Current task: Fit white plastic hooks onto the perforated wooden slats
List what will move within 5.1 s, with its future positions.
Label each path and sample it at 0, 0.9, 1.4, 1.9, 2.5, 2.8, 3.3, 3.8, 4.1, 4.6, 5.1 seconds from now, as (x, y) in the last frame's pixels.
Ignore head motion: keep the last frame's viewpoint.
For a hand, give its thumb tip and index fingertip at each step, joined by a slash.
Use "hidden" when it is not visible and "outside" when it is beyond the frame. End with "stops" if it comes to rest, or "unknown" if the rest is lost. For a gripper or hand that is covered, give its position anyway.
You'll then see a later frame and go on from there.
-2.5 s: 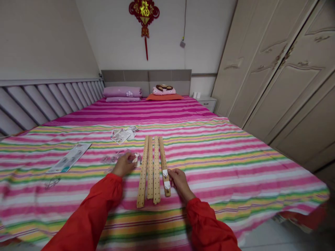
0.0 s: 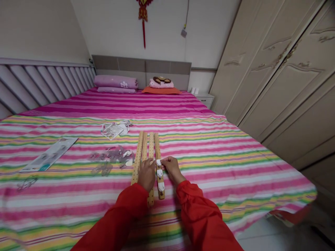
white plastic hook: (129, 162) (129, 162) (129, 162) (129, 162) (129, 162) (129, 162) (130, 164) (131, 161) (139, 161) (156, 163) (161, 156)
left hand: (152, 167)/(157, 161) (154, 169)/(159, 161) (153, 167)/(158, 160) (154, 169)/(159, 162) (153, 173)/(160, 166) (130, 166)/(134, 159) (128, 166)/(132, 159) (132, 162)/(130, 158) (138, 164)/(136, 156) (157, 165)/(154, 159) (159, 158)/(158, 154)

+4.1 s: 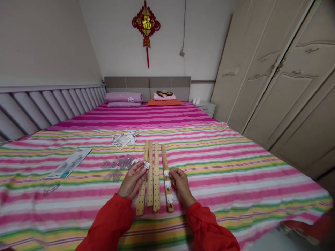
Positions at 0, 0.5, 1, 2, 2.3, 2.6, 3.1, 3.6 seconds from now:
white plastic hook: (147, 165) (162, 167) (166, 162) stops
left hand: (146, 169)/(144, 162) (163, 170)/(160, 165) (164, 165)/(164, 161) (159, 171)/(165, 165) (159, 172)/(165, 165) (161, 174)/(166, 166) stops
right hand: (171, 169)/(171, 172) (165, 166)/(165, 167) (167, 160)/(169, 162) (167, 161)/(169, 163) (168, 162)/(168, 162) (168, 164)/(166, 162) (167, 166)/(166, 162) (167, 167)/(167, 162)

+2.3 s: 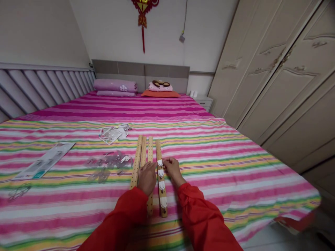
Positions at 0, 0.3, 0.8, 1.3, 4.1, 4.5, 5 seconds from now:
left hand: (152, 171)/(159, 163) (154, 173)/(160, 164) (156, 171)/(160, 162) (156, 171)/(159, 163) (154, 174)/(161, 162) (127, 160)/(127, 157) (118, 162)/(119, 162)

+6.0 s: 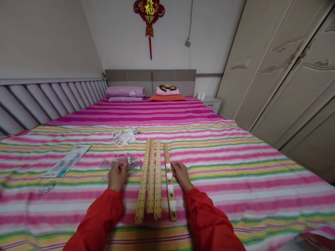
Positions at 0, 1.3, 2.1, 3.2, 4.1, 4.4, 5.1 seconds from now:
white plastic hook: (132, 161) (143, 175) (140, 178) (154, 172) (165, 164) (166, 165) (169, 161)
left hand: (126, 164)/(125, 164) (136, 179)/(134, 181) (136, 182)/(134, 183) (134, 183)/(132, 182) (167, 163)/(165, 165) (167, 161)/(165, 166) (170, 161)/(166, 160)
right hand: (172, 162)/(172, 164) (142, 177)/(142, 176) (144, 180)/(140, 183) (154, 170)/(156, 165) (168, 168)/(164, 165) (169, 167)/(165, 166) (171, 158)/(171, 157)

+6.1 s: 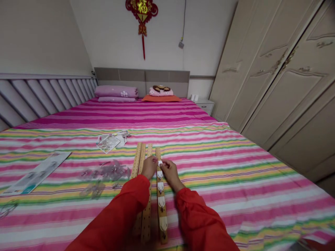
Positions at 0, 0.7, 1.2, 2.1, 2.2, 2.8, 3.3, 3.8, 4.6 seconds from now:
white plastic hook: hidden hidden hidden hidden hidden hidden (114, 208) (110, 203) (149, 188)
left hand: (157, 162)/(159, 160) (156, 163)/(159, 162) (157, 168)/(158, 166) (155, 172)/(160, 165) (156, 173)/(160, 166) (146, 168)/(150, 161) (117, 206)/(116, 197) (116, 202)/(114, 201) (152, 190)/(148, 187)
right hand: (161, 164)/(160, 160) (161, 165)/(160, 162) (162, 165)/(162, 166) (163, 165)/(158, 163) (163, 166)/(157, 163) (162, 165)/(160, 160) (169, 175)/(170, 172) (156, 185)/(156, 182) (153, 183)/(155, 180)

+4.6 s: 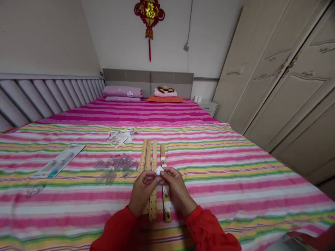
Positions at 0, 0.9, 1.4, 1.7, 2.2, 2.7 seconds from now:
white plastic hook: (159, 171) (163, 150) stops
left hand: (159, 176)/(155, 175) (161, 152)/(162, 149) (162, 152)/(163, 150) (161, 153)/(163, 152) (160, 153)/(162, 150) (161, 154)/(164, 153)
right hand: (160, 171)/(161, 169) (164, 152)/(163, 149) (165, 153)/(163, 150) (164, 153)/(163, 150) (166, 152)/(163, 150) (164, 151)/(160, 156)

